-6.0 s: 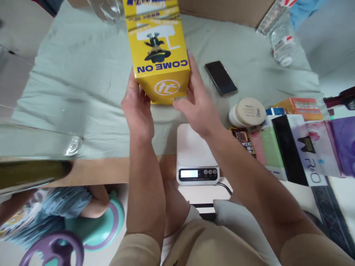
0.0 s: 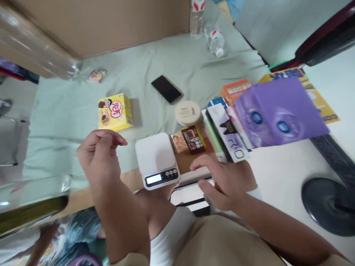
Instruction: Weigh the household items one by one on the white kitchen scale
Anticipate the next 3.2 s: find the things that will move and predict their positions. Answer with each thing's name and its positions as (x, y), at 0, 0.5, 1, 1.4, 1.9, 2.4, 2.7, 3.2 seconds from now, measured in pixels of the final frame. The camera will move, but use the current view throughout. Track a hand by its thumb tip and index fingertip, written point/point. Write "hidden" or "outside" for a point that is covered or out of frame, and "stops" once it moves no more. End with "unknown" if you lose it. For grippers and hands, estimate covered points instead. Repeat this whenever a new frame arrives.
yellow cream puff snack box: (115, 112) (108, 115) (113, 117) (141, 157) (147, 155) stops
right hand: (196, 181)/(189, 172) (122, 128)/(124, 118) (143, 134)/(143, 114) (174, 179)/(170, 158) (179, 176)/(181, 163) (176, 168)/(176, 156) (171, 168)/(174, 153) (172, 169)/(170, 153)

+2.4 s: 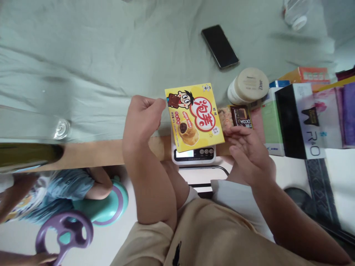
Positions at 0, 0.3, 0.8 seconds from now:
left hand: (162, 104)/(152, 121) (158, 95)/(156, 92) (165, 100)/(171, 98)
right hand: (225, 144)/(227, 131) (218, 143)/(222, 126) (214, 144)/(213, 125)

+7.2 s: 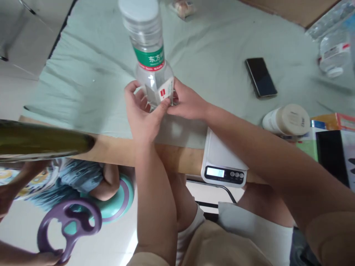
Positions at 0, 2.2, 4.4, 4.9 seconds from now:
clear plastic bottle with green label: (151, 61) (287, 136) outside outside
left hand: (172, 101)/(144, 86) (258, 170)/(257, 129) (336, 119)/(349, 93) (352, 109)/outside
right hand: (161, 110)/(156, 88) (247, 168)/(272, 142) outside outside

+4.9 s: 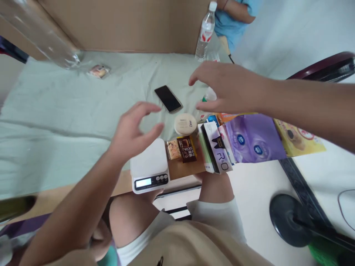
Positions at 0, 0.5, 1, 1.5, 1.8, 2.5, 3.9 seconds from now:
dark green pump bottle: (17, 208) (17, 208) (59, 183) (109, 153) (154, 148) (145, 152) (156, 144)
right hand: (193, 113)/(187, 91) (68, 187)/(61, 173) (39, 201)/(40, 180) (73, 201)/(77, 164) (131, 185)/(142, 148) (160, 167)/(163, 148) (145, 179)/(152, 147)

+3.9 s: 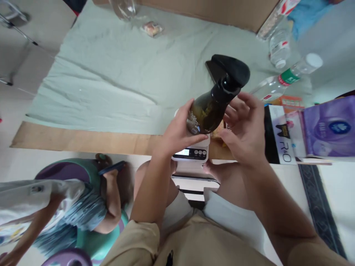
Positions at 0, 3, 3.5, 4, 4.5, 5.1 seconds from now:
purple tissue pack: (332, 128) (332, 128) (332, 128) (332, 128) (316, 116) (199, 123)
dark green pump bottle: (210, 109) (324, 63) (324, 63) (324, 63) (324, 63) hidden
left hand: (208, 140)/(196, 99) (202, 115)/(213, 125) (333, 191)/(323, 161) (352, 181)/(348, 138) (354, 176)/(307, 148) (185, 120)/(174, 136)
right hand: (217, 131)/(235, 96) outside (336, 176)/outside (335, 168)/outside (309, 163)/(325, 141) (212, 151)/(216, 136)

